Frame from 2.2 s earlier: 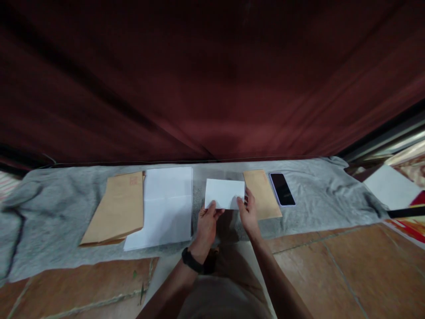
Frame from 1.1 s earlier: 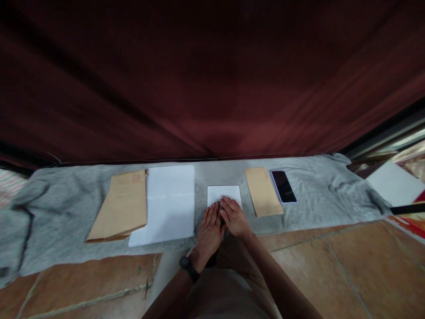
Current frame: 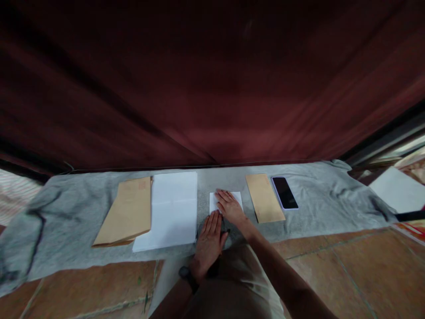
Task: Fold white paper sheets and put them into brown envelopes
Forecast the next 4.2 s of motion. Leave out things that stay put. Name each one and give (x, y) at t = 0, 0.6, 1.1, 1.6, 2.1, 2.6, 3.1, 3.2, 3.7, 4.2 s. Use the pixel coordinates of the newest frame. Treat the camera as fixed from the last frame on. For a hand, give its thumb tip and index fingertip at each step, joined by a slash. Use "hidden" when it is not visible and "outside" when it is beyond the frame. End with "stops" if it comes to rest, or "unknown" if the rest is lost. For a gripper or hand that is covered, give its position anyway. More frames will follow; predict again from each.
left hand: (225, 233)/(222, 216) (225, 218)/(224, 205) (223, 210)/(216, 198) (222, 210)/(216, 198) (219, 211)/(217, 198) (217, 218)/(215, 203) (221, 233)/(222, 217) (220, 233)/(222, 217) (225, 220)/(225, 208) (233, 231)/(230, 211)
right hand: (218, 205)/(214, 196) (233, 213)/(230, 202) (243, 213)/(239, 201) (242, 214)/(239, 201) (228, 209)/(224, 198) (233, 207)/(233, 196) (223, 220)/(220, 207) (222, 224)/(218, 212) (234, 225)/(230, 212) (232, 217)/(227, 207)

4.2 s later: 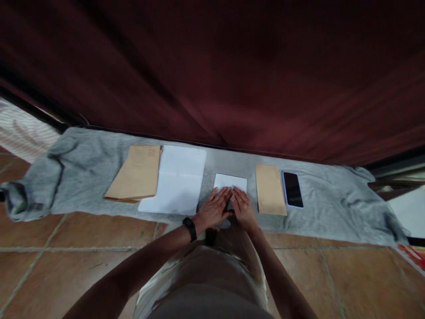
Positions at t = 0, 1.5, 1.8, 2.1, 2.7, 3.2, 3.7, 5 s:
folded white paper sheet: (230, 185) (230, 187) (231, 186) (232, 187) (231, 186) (230, 186) (230, 187) (234, 178)
left hand: (232, 214)/(232, 195) (225, 191)/(221, 177) (225, 192)/(220, 178) (221, 192)/(220, 179) (223, 193)/(221, 179) (225, 208)/(223, 193) (224, 208)/(219, 192) (222, 184)/(219, 181)
right hand: (234, 200)/(230, 191) (236, 193)/(239, 182) (237, 193)/(240, 182) (224, 198)/(225, 188) (235, 209)/(240, 195) (237, 209)/(240, 195) (244, 193)/(245, 187) unknown

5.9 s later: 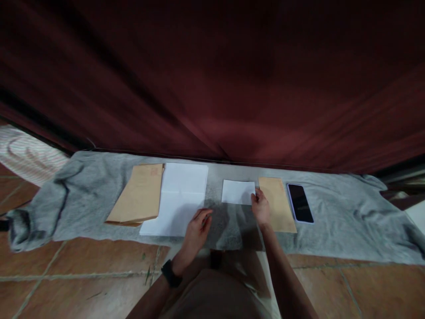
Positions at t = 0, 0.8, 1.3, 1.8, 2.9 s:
brown envelope: (140, 192) (142, 192) (144, 193) (197, 201) (206, 220)
left hand: (208, 218)/(213, 212) (147, 204)/(123, 198) (136, 199)/(130, 202) (200, 214)/(197, 220) (207, 235)/(209, 202)
right hand: (254, 195)/(253, 190) (251, 198)/(254, 190) (249, 200)/(251, 192) (221, 218)/(217, 215) (231, 220)/(227, 220)

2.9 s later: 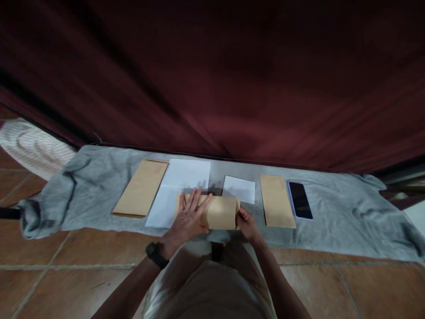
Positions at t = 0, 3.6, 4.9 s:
brown envelope: (208, 213) (220, 224) (198, 200)
left hand: (209, 228)/(211, 196) (217, 229)/(238, 215) (195, 212)/(200, 186)

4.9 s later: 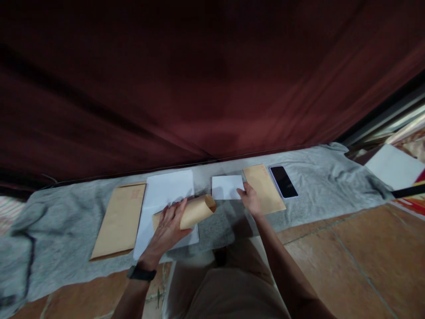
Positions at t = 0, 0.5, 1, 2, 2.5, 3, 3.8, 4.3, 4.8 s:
folded white paper sheet: (228, 187) (231, 202) (233, 202) (228, 207) (227, 206) (231, 206) hidden hidden hidden
brown envelope: (185, 214) (185, 215) (186, 216) (198, 215) (200, 216) (204, 212) (220, 187) (222, 189) (220, 192)
left hand: (186, 227)/(185, 200) (188, 225)/(186, 200) (191, 224)/(187, 201) (200, 225)/(197, 201) (204, 225)/(202, 201) (206, 221)/(204, 198) (219, 215)/(206, 200) (231, 217)/(225, 212) (222, 219)/(213, 208)
right hand: (238, 190)/(238, 188) (245, 201)/(240, 200) (244, 202)/(244, 206) (231, 204)/(227, 208) (223, 210)/(218, 212) (231, 209)/(233, 203) (238, 204)/(238, 207) (233, 211)/(234, 213) unknown

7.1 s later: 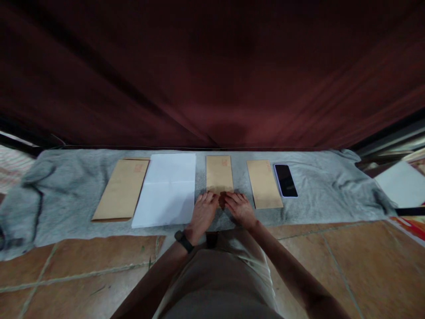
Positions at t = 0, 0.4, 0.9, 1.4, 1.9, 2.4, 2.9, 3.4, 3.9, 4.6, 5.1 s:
left hand: (216, 203)/(220, 197) (226, 186)/(227, 176) (217, 211)/(221, 199) (215, 206)/(218, 204) (215, 204)/(218, 201) (220, 216)/(223, 203) (216, 218)/(222, 202) (217, 219)/(216, 202) (221, 217)/(226, 202) (216, 217)/(213, 201) (217, 215)/(219, 202)
right hand: (227, 204)/(223, 199) (229, 205)/(223, 199) (227, 207)/(223, 201) (228, 206)/(225, 205) (229, 203)/(226, 201) (229, 204)/(223, 200) (219, 217)/(219, 201) (226, 217)/(227, 202) (227, 217)/(227, 201) (230, 216)/(230, 200) (224, 217)/(221, 203)

